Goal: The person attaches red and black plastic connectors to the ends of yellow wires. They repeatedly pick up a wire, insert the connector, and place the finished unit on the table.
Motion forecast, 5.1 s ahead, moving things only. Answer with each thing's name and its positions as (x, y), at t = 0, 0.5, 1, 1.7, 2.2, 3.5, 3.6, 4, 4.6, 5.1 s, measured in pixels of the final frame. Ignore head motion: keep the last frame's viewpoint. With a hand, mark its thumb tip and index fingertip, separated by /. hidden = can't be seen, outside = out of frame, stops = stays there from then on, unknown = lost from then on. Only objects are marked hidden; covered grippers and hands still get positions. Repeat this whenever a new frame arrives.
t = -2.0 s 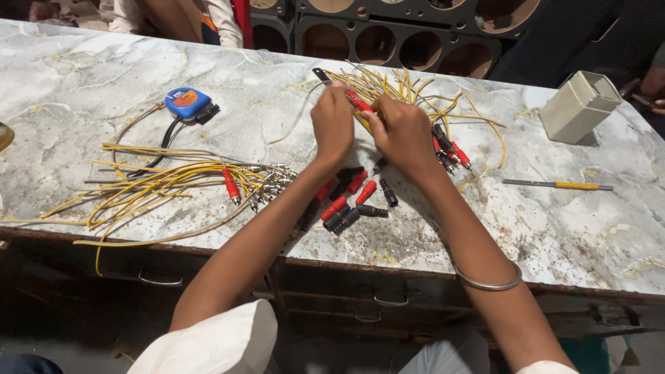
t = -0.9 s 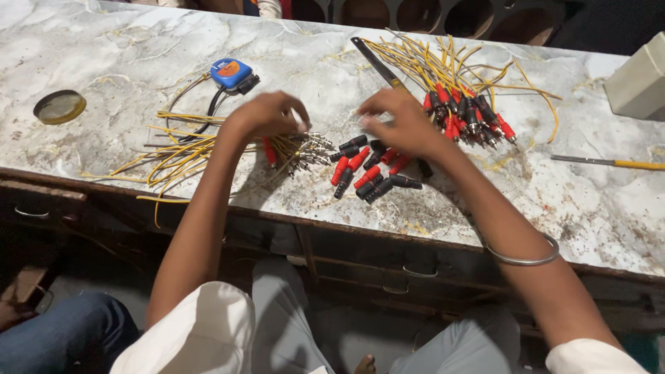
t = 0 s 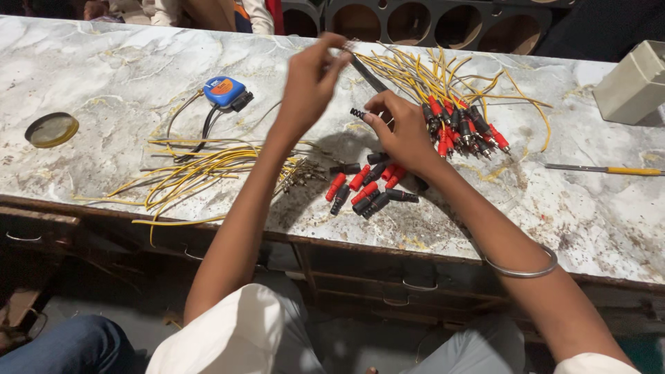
yellow wire with metal plug: (296, 88) (379, 98) (397, 88) (434, 85) (427, 69) (393, 82) (388, 93) (391, 89) (405, 73) (391, 80)
black plastic connector sleeve: (363, 115) (392, 103) (382, 98) (375, 97) (360, 85) (353, 97) (373, 100) (372, 98) (431, 66) (416, 74)
left hand: (347, 61)/(342, 52) (387, 101)/(398, 90) (374, 86)/(378, 85) (373, 88)/(378, 91) (355, 75)/(366, 77) (362, 87)/(368, 82) (365, 95)/(371, 87) (361, 97)/(369, 77) (371, 104)/(377, 97) (374, 101)/(371, 83)
right hand: (367, 116)/(371, 107) (402, 93)/(396, 82) (400, 89)/(389, 72) (436, 66)/(450, 30) (440, 66)/(435, 61) (426, 68)/(424, 64) (395, 93)/(391, 88) (408, 79)/(404, 73) (442, 55)/(443, 48) (427, 60)/(430, 53)

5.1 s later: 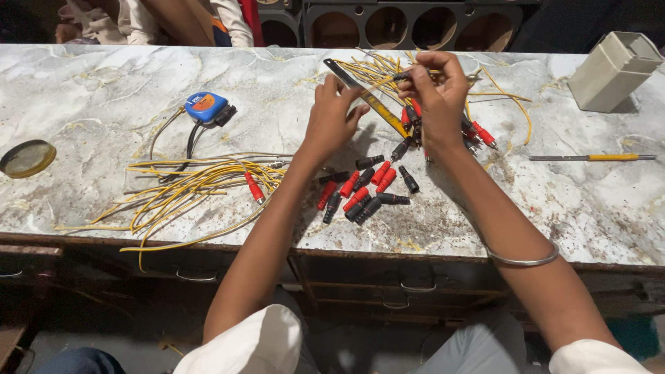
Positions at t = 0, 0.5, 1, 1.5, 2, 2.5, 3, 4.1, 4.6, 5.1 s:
yellow wire with metal plug: (382, 84) (385, 89) (380, 96) (361, 95) (332, 122) (317, 126) (314, 125) (304, 123) stops
black plastic connector sleeve: (406, 76) (427, 72) (413, 82) (383, 90) (375, 95) stops
left hand: (367, 106)/(362, 88) (355, 111)/(363, 112) (364, 106)/(369, 100) (369, 95)/(366, 88) stops
right hand: (417, 63)/(419, 55) (412, 64)/(421, 49) (409, 78)/(444, 36) (403, 80)/(407, 78) (395, 87)/(392, 81) (384, 92)/(383, 84) (387, 94)/(387, 85) (381, 92)/(387, 94) stops

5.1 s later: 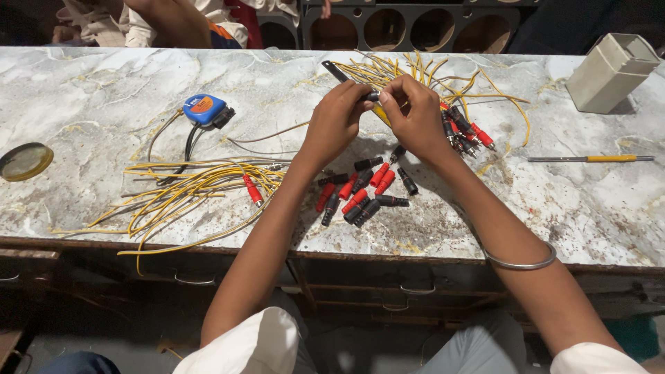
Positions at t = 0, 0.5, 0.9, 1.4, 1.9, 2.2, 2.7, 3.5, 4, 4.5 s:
yellow wire with metal plug: (304, 125) (305, 120) (303, 122) (303, 120) (303, 105) (299, 107) (299, 111) (296, 109) (299, 118) (293, 115)
left hand: (371, 104)/(369, 92) (370, 106)/(374, 91) (369, 109)/(373, 93) (366, 104)/(371, 89) (368, 104)/(371, 90) (366, 102)/(368, 89) (364, 103)/(368, 90) (363, 106)/(365, 95) (363, 108)/(366, 98) (354, 107)/(357, 101)
right hand: (382, 94)/(388, 97) (387, 88)/(392, 101) (385, 99)/(389, 99) (386, 89)/(388, 100) (383, 85)/(387, 104) (383, 94)/(382, 99) (382, 97)/(386, 101) (382, 93)/(382, 112) (380, 87)/(385, 122) (376, 92)/(379, 115)

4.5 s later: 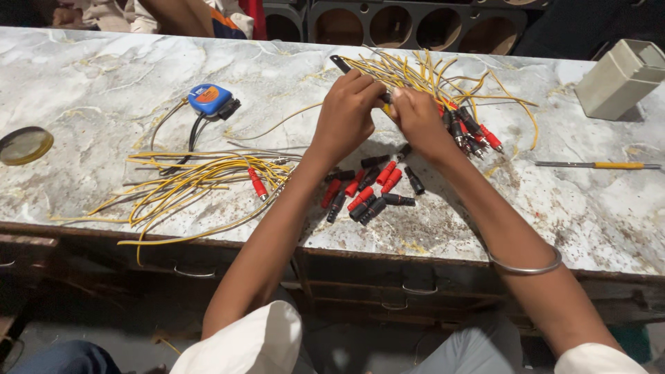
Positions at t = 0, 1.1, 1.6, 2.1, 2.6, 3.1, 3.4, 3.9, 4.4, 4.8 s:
yellow wire with metal plug: (309, 108) (290, 113) (289, 103) (298, 104) (286, 102) (296, 108) (302, 103) (294, 109) stops
black plastic connector sleeve: (384, 98) (368, 95) (362, 94) (370, 100) (353, 102) (365, 98) (372, 96) (361, 101) stops
left hand: (372, 102)/(376, 95) (358, 101)/(361, 91) (353, 97)/(356, 88) (355, 104)/(359, 99) (340, 108)/(346, 101) (349, 103)/(356, 95) (357, 103)/(363, 93) (352, 106)/(352, 103) (353, 107)/(358, 94) (350, 108)/(355, 100)
right hand: (394, 88)/(395, 111) (378, 101)/(378, 96) (385, 97)/(388, 95) (379, 109)/(385, 107) (363, 110)/(369, 106) (381, 100)/(388, 117) (379, 97)/(387, 105) (381, 111)/(376, 104) (376, 105)/(375, 110) (375, 105)/(377, 99)

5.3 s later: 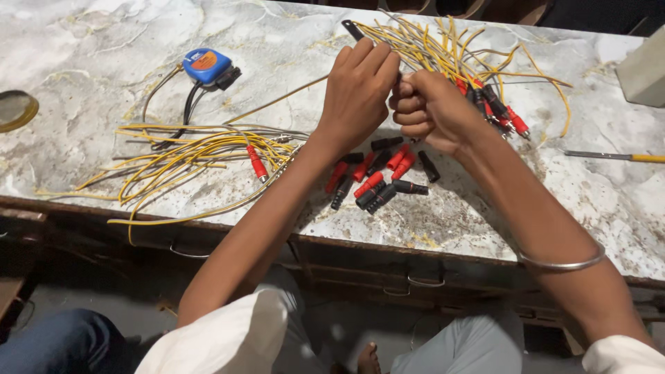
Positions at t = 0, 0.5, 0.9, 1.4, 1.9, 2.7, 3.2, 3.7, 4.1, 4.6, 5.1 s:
yellow wire with metal plug: (312, 83) (296, 117) (286, 115) (282, 170) (280, 265) (248, 255) (340, 204) (401, 215) (411, 157) (339, 127) (275, 209)
black plastic connector sleeve: (395, 78) (395, 78) (391, 76) (393, 83) (403, 95) (394, 96) (407, 97) (412, 95) (411, 86) (401, 85) (401, 86)
left hand: (382, 82)/(386, 77) (377, 85)/(383, 74) (377, 81)/(383, 74) (381, 87)/(397, 75) (402, 93)/(397, 82) (382, 102)/(379, 99) (390, 105)/(388, 101) (395, 99)/(388, 102) (393, 92)/(386, 95) (384, 91)/(383, 89) (385, 92)/(381, 87)
right hand: (406, 80)/(406, 97) (402, 86)/(407, 88) (402, 74)/(398, 99) (408, 75)/(411, 99) (415, 94)/(420, 88) (406, 92)/(405, 92) (408, 86)/(414, 112) (418, 92)/(423, 104) (419, 84)/(421, 95) (412, 80)/(414, 95) (410, 101)/(406, 84)

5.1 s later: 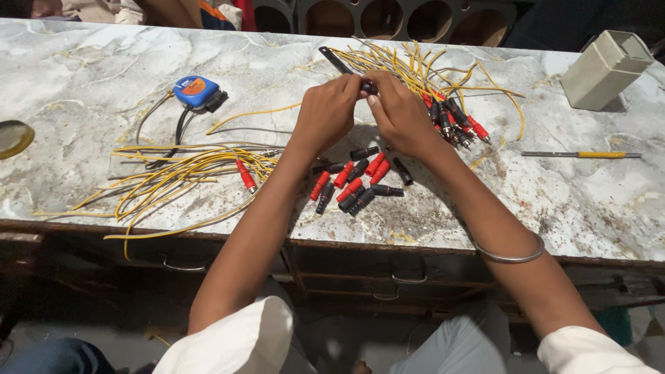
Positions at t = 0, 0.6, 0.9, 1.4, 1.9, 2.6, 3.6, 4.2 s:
yellow wire with metal plug: (284, 108) (348, 77) (351, 86) (409, 83) stops
black plastic connector sleeve: (367, 87) (445, 73) (417, 83) (451, 89) (451, 89) hidden hidden hidden
black plastic connector sleeve: (364, 153) (364, 153) (364, 153) (360, 138) (364, 114) (345, 101) (336, 84) (344, 86)
yellow wire with metal plug: hidden hidden hidden (262, 129) (321, 122) (399, 68) (415, 71) (408, 77)
left hand: (357, 95)/(354, 91) (299, 70)/(292, 68) (312, 109)/(301, 94) (328, 108)/(329, 104) (371, 103)/(365, 101) (355, 94)/(345, 86) (349, 88)/(334, 76) (361, 97)/(347, 84)
right hand: (375, 99)/(371, 86) (463, 68)/(462, 68) (409, 84)/(405, 74) (353, 136)/(354, 125) (369, 112)/(363, 92) (457, 56)/(470, 39) (430, 62)/(427, 62) (420, 71)/(417, 71)

